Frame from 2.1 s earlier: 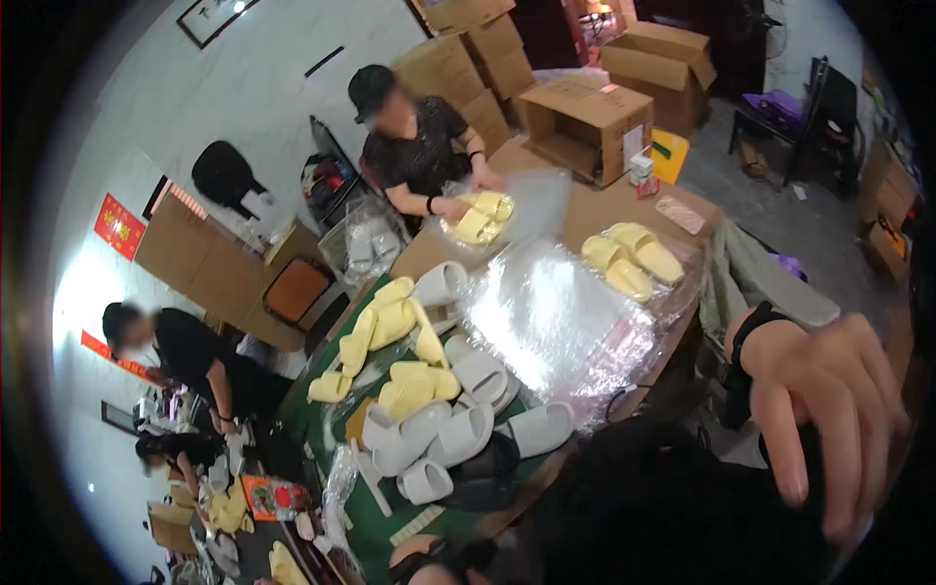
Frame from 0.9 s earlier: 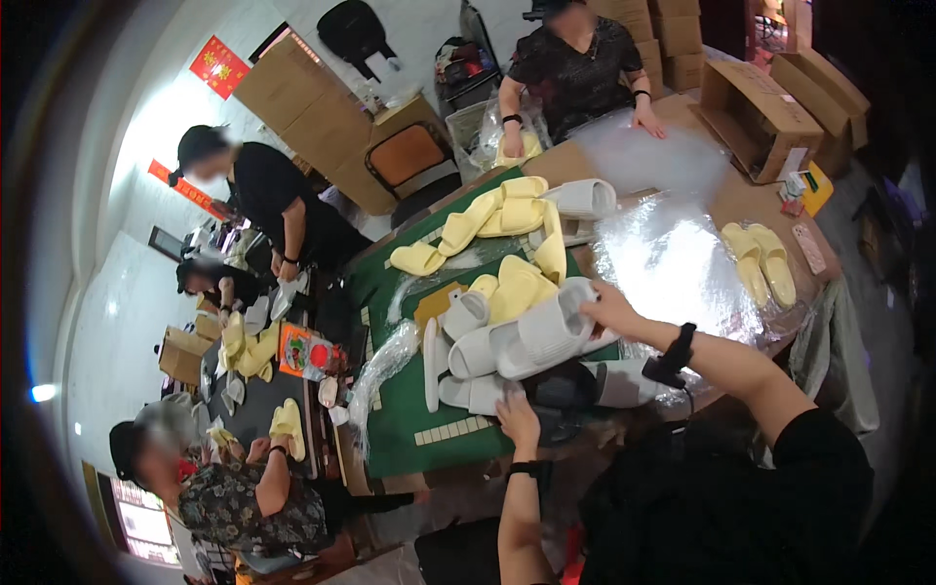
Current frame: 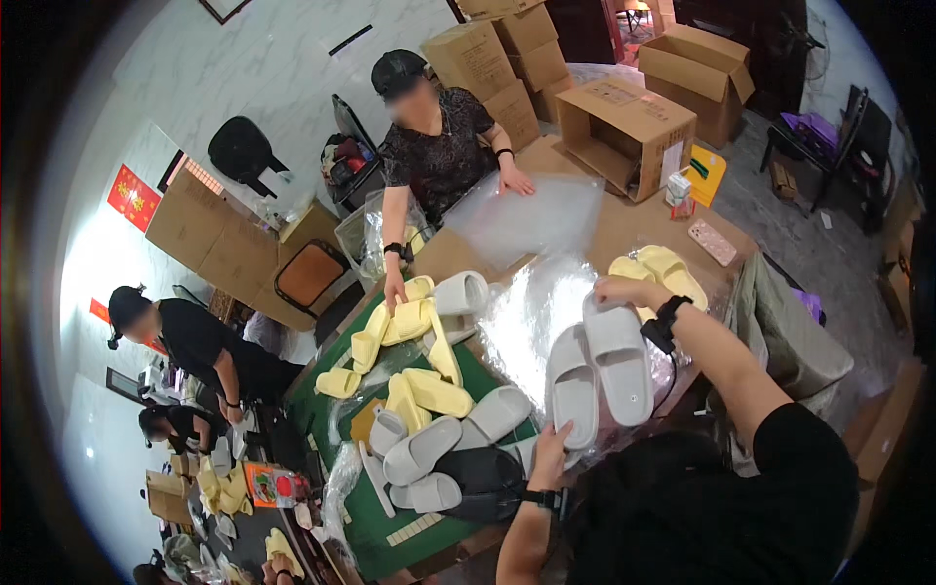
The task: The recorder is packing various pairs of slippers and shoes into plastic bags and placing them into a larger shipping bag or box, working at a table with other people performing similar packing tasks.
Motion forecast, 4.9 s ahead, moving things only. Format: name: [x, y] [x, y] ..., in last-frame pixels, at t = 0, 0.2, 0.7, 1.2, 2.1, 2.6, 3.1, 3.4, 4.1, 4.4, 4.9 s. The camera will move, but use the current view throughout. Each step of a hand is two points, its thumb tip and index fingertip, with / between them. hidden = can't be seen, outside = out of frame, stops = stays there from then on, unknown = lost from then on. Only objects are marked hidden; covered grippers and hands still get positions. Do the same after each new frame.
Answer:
light gray slipper: [620, 361] [591, 321] [606, 328] [592, 320] [673, 400] [677, 413] [643, 409] [637, 381] [649, 371] [650, 355] [621, 318]
light gray slipper: [572, 388] [554, 369] [559, 351] [561, 355] [687, 426] [687, 437] [655, 442] [643, 424] [643, 417] [635, 403] [577, 360]
clear plastic bag: [548, 333] [548, 333] [548, 333] [548, 333] [548, 333] [567, 341] [595, 343] [581, 336] [566, 337] [576, 331] [584, 339]
left hand: [567, 423]/[567, 416] [573, 405]/[572, 402] [608, 429]/[599, 409] [610, 432]/[605, 407] [584, 403]/[570, 380] [599, 420]/[594, 402] [568, 389]/[568, 384] [566, 396]/[566, 395] [578, 391]/[576, 385] [576, 394]/[576, 379] [635, 418]/[645, 400]
right hand: [593, 303]/[591, 304] [579, 299]/[581, 295] [584, 368]/[580, 360] [567, 356]/[565, 342] [695, 419]/[680, 416] [699, 433]/[683, 429] [675, 435]/[649, 428] [659, 419]/[635, 409] [657, 409]/[654, 397] [646, 396]/[648, 386] [603, 364]/[607, 354]

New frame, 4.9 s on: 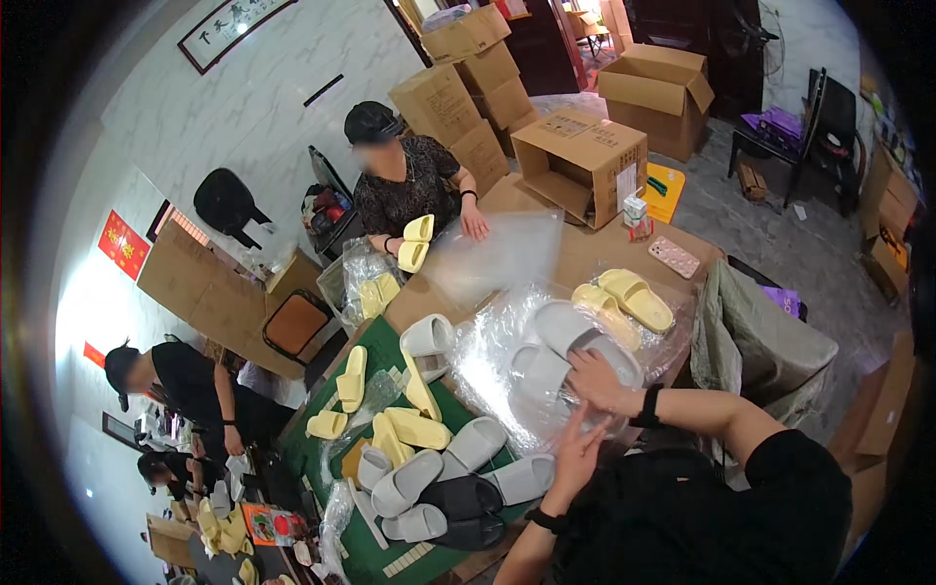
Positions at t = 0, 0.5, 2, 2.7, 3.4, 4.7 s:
light gray slipper: [585, 342] [581, 368] [589, 254] [602, 257] stops
light gray slipper: [550, 386] [539, 390] hidden [578, 277] stops
light gray slipper: [407, 483] [407, 483] [407, 483] [407, 483] [407, 483] [547, 385]
light gray slipper: [415, 522] [415, 522] [415, 522] [415, 522] [416, 524] [548, 471]
clear plastic bag: [548, 366] [557, 374] [591, 265] stops
left hand: [602, 435]/[610, 417] [550, 392]/[553, 378] [704, 566]/[702, 567] outside [432, 500]/[402, 514] [521, 445]/[540, 431]
right hand: [569, 388]/[573, 377] [581, 415]/[553, 398] [581, 345]/[558, 334] [574, 426]/[553, 412] [572, 440]/[560, 420] [566, 348]/[549, 364]

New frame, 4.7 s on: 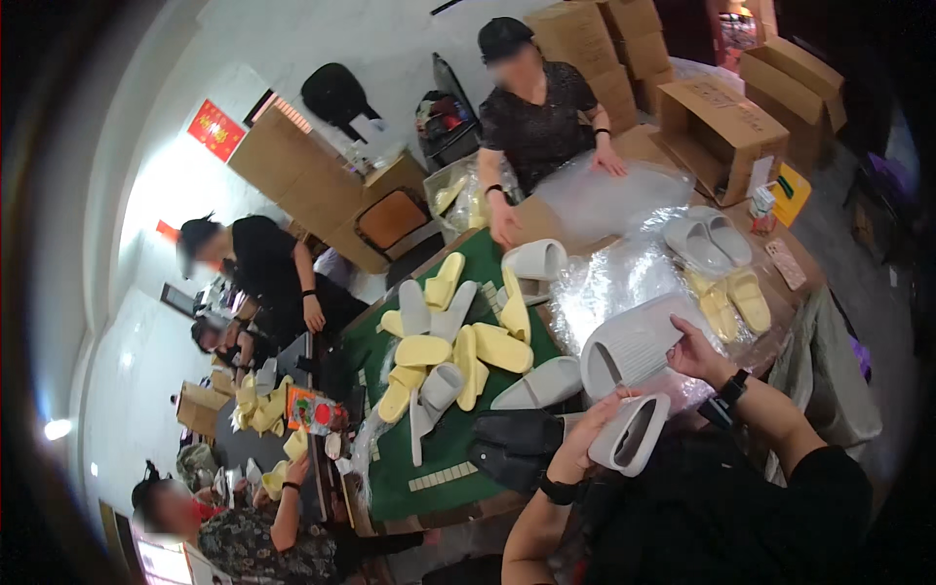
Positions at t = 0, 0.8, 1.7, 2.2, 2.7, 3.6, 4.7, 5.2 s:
light gray slipper: [643, 345] [577, 326] [611, 307] [647, 325] [630, 358] [634, 336] [634, 356] [664, 322]
light gray slipper: [630, 433] [568, 409] [596, 396] [558, 361] [535, 367] [599, 374] [598, 406] [618, 340]
left hand: [612, 397]/[633, 389] [534, 419]/[527, 406] [599, 394]/[593, 379] [598, 380]/[539, 360] [570, 397]/[528, 373] [591, 372]/[599, 365] [586, 398]/[604, 391] [628, 377]/[613, 361]
right hand: [674, 314]/[653, 325] [633, 316]/[612, 329] [654, 319]/[641, 310] [701, 312]/[698, 302] [685, 348]/[683, 328] [682, 355]/[673, 370] [658, 387]/[659, 354] [664, 364]/[665, 340]

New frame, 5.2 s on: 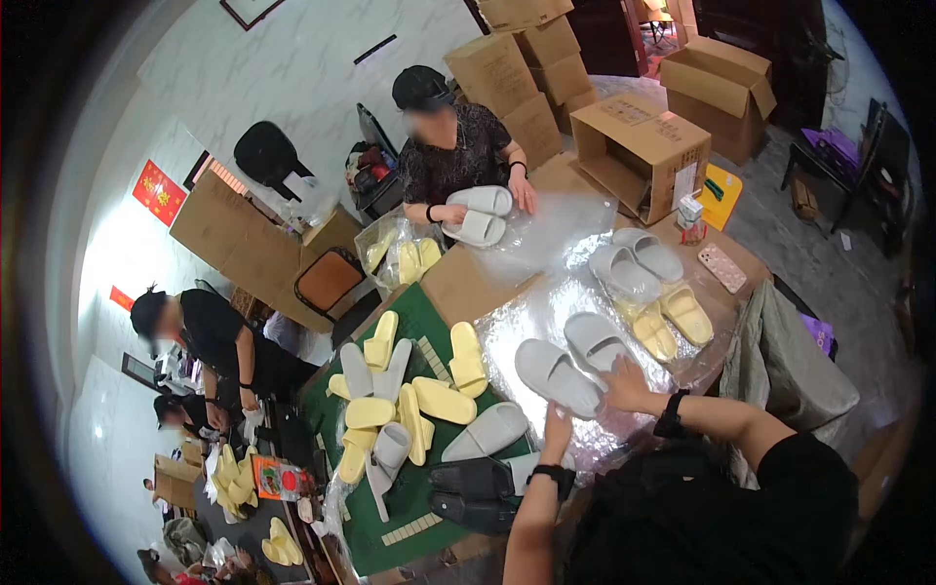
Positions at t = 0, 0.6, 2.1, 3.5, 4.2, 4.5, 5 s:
light gray slipper: [603, 351] [585, 357] [630, 436] [674, 381] [624, 413] [604, 393] [505, 378]
light gray slipper: [557, 377] [561, 391] [645, 464] [663, 428] [624, 447] [604, 434] [505, 396]
clear plastic bag: [563, 344] [563, 344] [575, 371] [570, 361] [550, 375] [535, 392] [500, 398]
left hand: [574, 411]/[557, 397] [597, 454]/[590, 434] [564, 412]/[558, 414] [577, 419]/[572, 416] [563, 434]/[558, 422] [569, 429]/[562, 411] [585, 446]/[565, 421]
right hand: [607, 394]/[604, 370] [564, 396]/[571, 380] [651, 453]/[633, 449] [656, 421]/[660, 416] [633, 426]/[627, 426] [620, 417]/[612, 410] [549, 393]/[537, 375]

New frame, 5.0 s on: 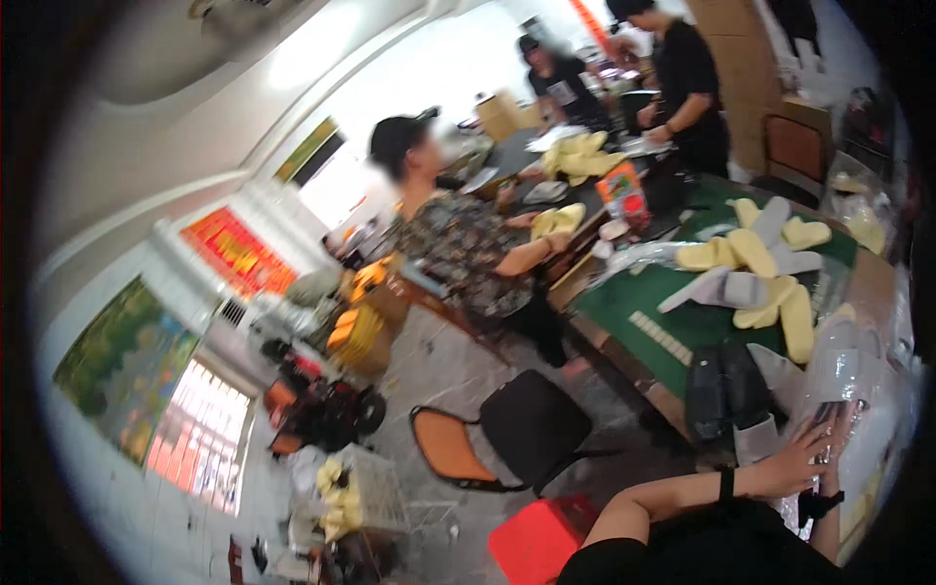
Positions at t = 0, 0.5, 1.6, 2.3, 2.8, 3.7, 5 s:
light gray slipper: [856, 377] [826, 346] [840, 413] hidden hidden hidden hidden
light gray slipper: [829, 383] [792, 360] [819, 403] hidden hidden hidden hidden
pair of black slippers: [727, 395] [727, 395] [727, 395] [727, 395] [727, 384] [785, 377] [830, 456]
clear plastic bag: [844, 380] [809, 356] [823, 414] hidden hidden hidden hidden
left hand: [806, 481]/[834, 452] [788, 416]/[786, 397] [808, 441]/[809, 448] [766, 453]/[770, 457] [728, 420]/[721, 390] [776, 372]/[781, 378] [774, 458]/[766, 439]
right hand: [821, 426]/[837, 406] [807, 383]/[818, 364] [817, 455]/[840, 415] unknown

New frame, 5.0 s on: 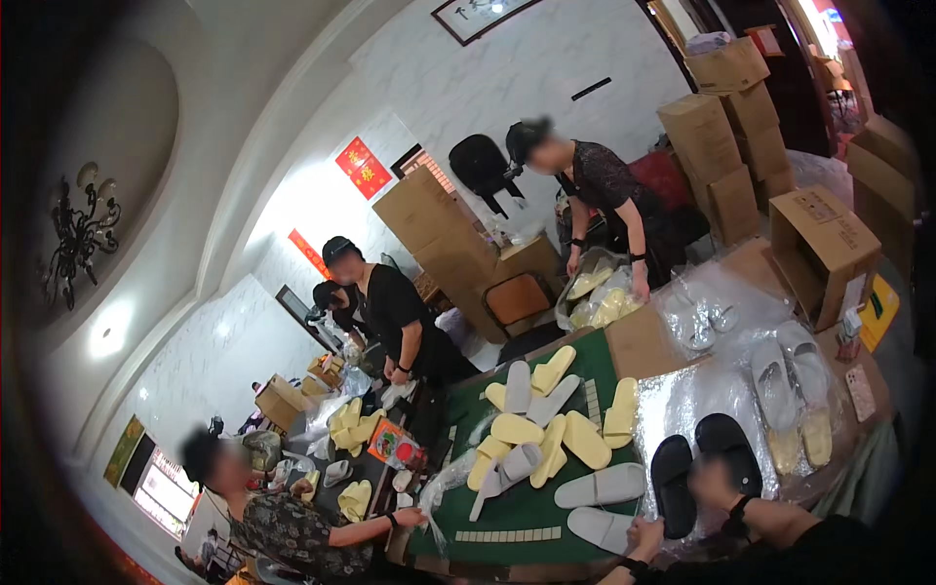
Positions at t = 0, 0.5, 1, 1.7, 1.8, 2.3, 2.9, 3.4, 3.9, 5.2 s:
pair of black slippers: [703, 468] [697, 467] [707, 491] [718, 516] [714, 516] [696, 552] [719, 508] [699, 466] [674, 467] [671, 482]
clear plastic bag: [699, 431] [699, 431] [699, 431] [714, 440] [709, 442] [710, 456] [692, 448] [677, 462] [661, 469] [672, 502]
left hand: [662, 518]/[641, 516] [658, 502]/[660, 498] [673, 496]/[682, 475] [693, 499]/[704, 481] [690, 498]/[701, 480] [662, 490]/[666, 469] [669, 481]/[669, 473] [687, 513]/[696, 499] [658, 507]/[651, 487] [653, 510]/[657, 517]
right hand: [688, 485]/[693, 481] [697, 474]/[705, 466] [708, 488]/[707, 483] [710, 507]/[715, 504] [707, 507]/[712, 505] [700, 545]/[690, 545] [710, 511]/[720, 492] [698, 487]/[709, 476] [674, 476]/[686, 460] [684, 518]/[660, 486]

